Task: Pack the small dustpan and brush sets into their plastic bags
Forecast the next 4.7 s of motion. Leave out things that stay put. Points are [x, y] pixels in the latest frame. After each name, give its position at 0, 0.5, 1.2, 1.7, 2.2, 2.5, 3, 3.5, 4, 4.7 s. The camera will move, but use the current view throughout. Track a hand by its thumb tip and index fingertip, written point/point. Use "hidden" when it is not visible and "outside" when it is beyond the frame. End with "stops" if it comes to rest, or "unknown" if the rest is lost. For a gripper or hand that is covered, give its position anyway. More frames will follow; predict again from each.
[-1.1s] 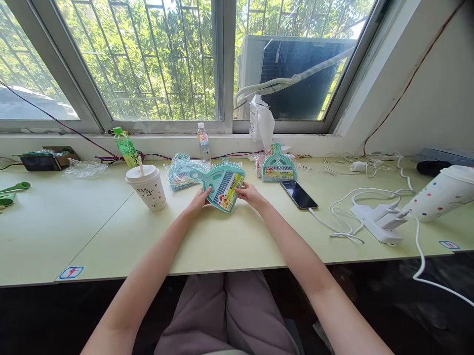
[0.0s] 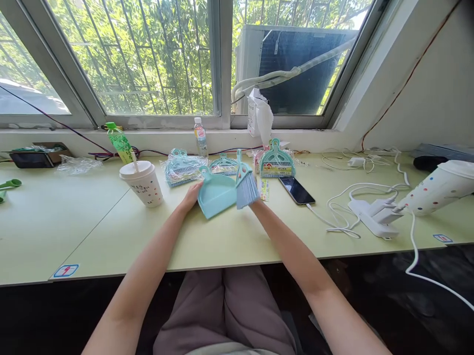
teal dustpan: [218, 196] [219, 198] [238, 205] [233, 207] [234, 206] [230, 201] [219, 187] stops
small teal brush: [238, 199] [258, 197] [235, 207] [231, 211] [232, 210] [229, 204] [219, 186] stops
colorful paper label card: [264, 190] [264, 190] [264, 190] [264, 190] [264, 190] [264, 190] [264, 190] [244, 191] [245, 173] [237, 205]
left hand: [207, 181]/[208, 188] [204, 188]/[205, 192] [219, 197]/[218, 201] [210, 196]/[218, 193] [210, 195]/[218, 194] [211, 186]/[212, 173] [212, 190]/[210, 183] stops

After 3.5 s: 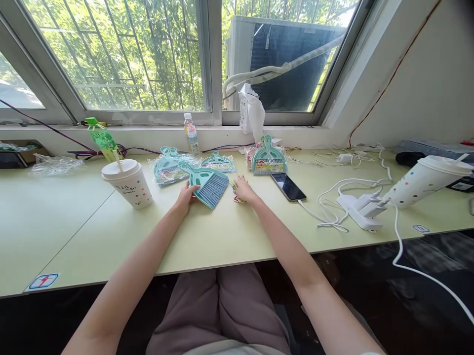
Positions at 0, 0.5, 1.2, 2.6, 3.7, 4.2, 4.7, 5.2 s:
teal dustpan: [207, 185] [208, 186] [208, 187] [211, 185] [208, 186] [209, 184] [223, 175] [225, 175]
small teal brush: [208, 184] [208, 185] [208, 186] [210, 183] [208, 182] [208, 182] [222, 173] [225, 173]
colorful paper label card: [236, 189] [238, 172] [229, 204] [219, 194] [215, 195] [215, 190] [229, 180] [232, 179]
left hand: [201, 186]/[198, 181] [201, 187]/[198, 180] [203, 188]/[199, 180] [212, 195]/[205, 180] [209, 193]/[197, 178] [202, 186]/[200, 178] [195, 194]/[186, 170] [190, 192]/[184, 193]
right hand: [235, 190]/[230, 183] [244, 169]/[244, 169] [227, 182]/[226, 175] [228, 178]/[229, 178] [224, 178]/[228, 179] [214, 187]/[219, 184] [228, 181]/[233, 180] [231, 180]/[235, 179]

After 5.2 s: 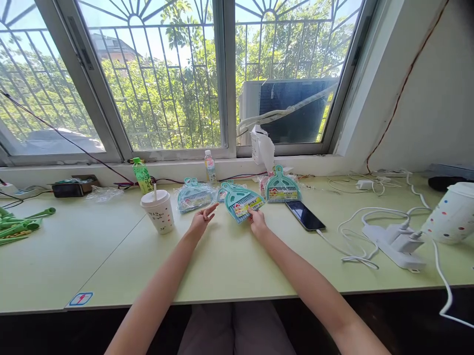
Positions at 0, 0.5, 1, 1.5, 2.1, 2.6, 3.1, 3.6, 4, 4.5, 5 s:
right hand: [247, 207]/[251, 206] [248, 207]/[252, 206] [247, 208]/[251, 206] [246, 208]/[249, 206] [241, 209]/[244, 206] [243, 204]/[243, 200] stops

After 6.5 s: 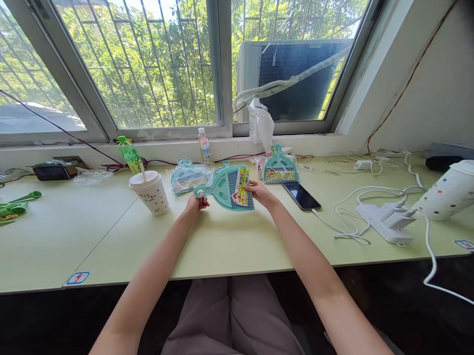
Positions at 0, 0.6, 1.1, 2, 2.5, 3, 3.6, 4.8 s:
left hand: [205, 192]/[201, 196] [205, 199]/[198, 198] [205, 194]/[199, 197] [205, 196]/[199, 198] [205, 197]/[199, 198] [204, 198]/[197, 198] [205, 196]/[197, 198] [203, 201]/[196, 199]

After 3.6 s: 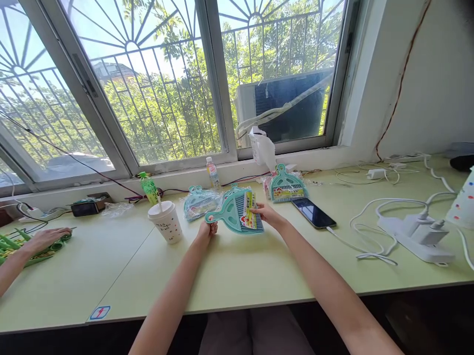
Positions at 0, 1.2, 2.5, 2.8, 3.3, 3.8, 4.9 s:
teal dustpan: [240, 212] [245, 210] [248, 208] stops
small teal brush: [240, 210] [245, 208] [247, 206] stops
left hand: [216, 220]/[209, 223] [215, 226]/[208, 224] [213, 224]/[206, 222] [212, 226]/[210, 220] [214, 225]/[219, 210] [215, 221]/[217, 209] [213, 226]/[219, 213]
right hand: [248, 210]/[247, 207] [252, 208]/[252, 205] [256, 207]/[254, 204] stops

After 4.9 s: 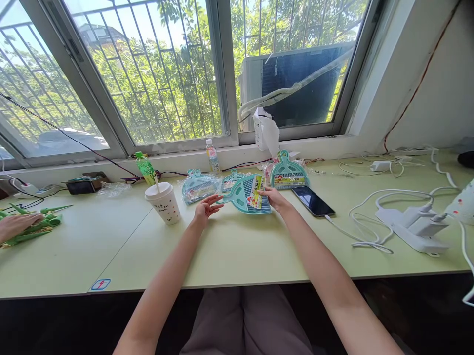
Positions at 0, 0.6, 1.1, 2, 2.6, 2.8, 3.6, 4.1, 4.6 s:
teal dustpan: [249, 194] [249, 194] [249, 194] [250, 192] [266, 185] [266, 185] [264, 187] [263, 187] [260, 187]
small teal brush: [248, 192] [248, 192] [248, 192] [249, 190] [266, 183] [265, 183] [263, 186] stops
colorful paper label card: [256, 192] [256, 191] [256, 191] [259, 189] [277, 184] [275, 184] [272, 184] stops
clear plastic bag: [201, 186] [201, 186] [201, 186] [201, 186] [201, 186] [204, 190] [218, 215] [237, 221] [223, 206]
left hand: [211, 209]/[217, 197] [208, 207]/[204, 204] [209, 206]/[207, 199] [219, 199]/[216, 192] [220, 201]/[220, 200] [218, 204]/[217, 197] [207, 203]/[212, 206] [228, 221]/[227, 203] [224, 213]/[226, 211]
right hand: [256, 192]/[255, 190] [256, 192]/[255, 189] [256, 192]/[256, 189] [259, 190]/[258, 187] [273, 188]/[275, 186] [272, 188]/[274, 186] [271, 189]/[272, 187] [271, 188]/[272, 186] [267, 188]/[268, 186]

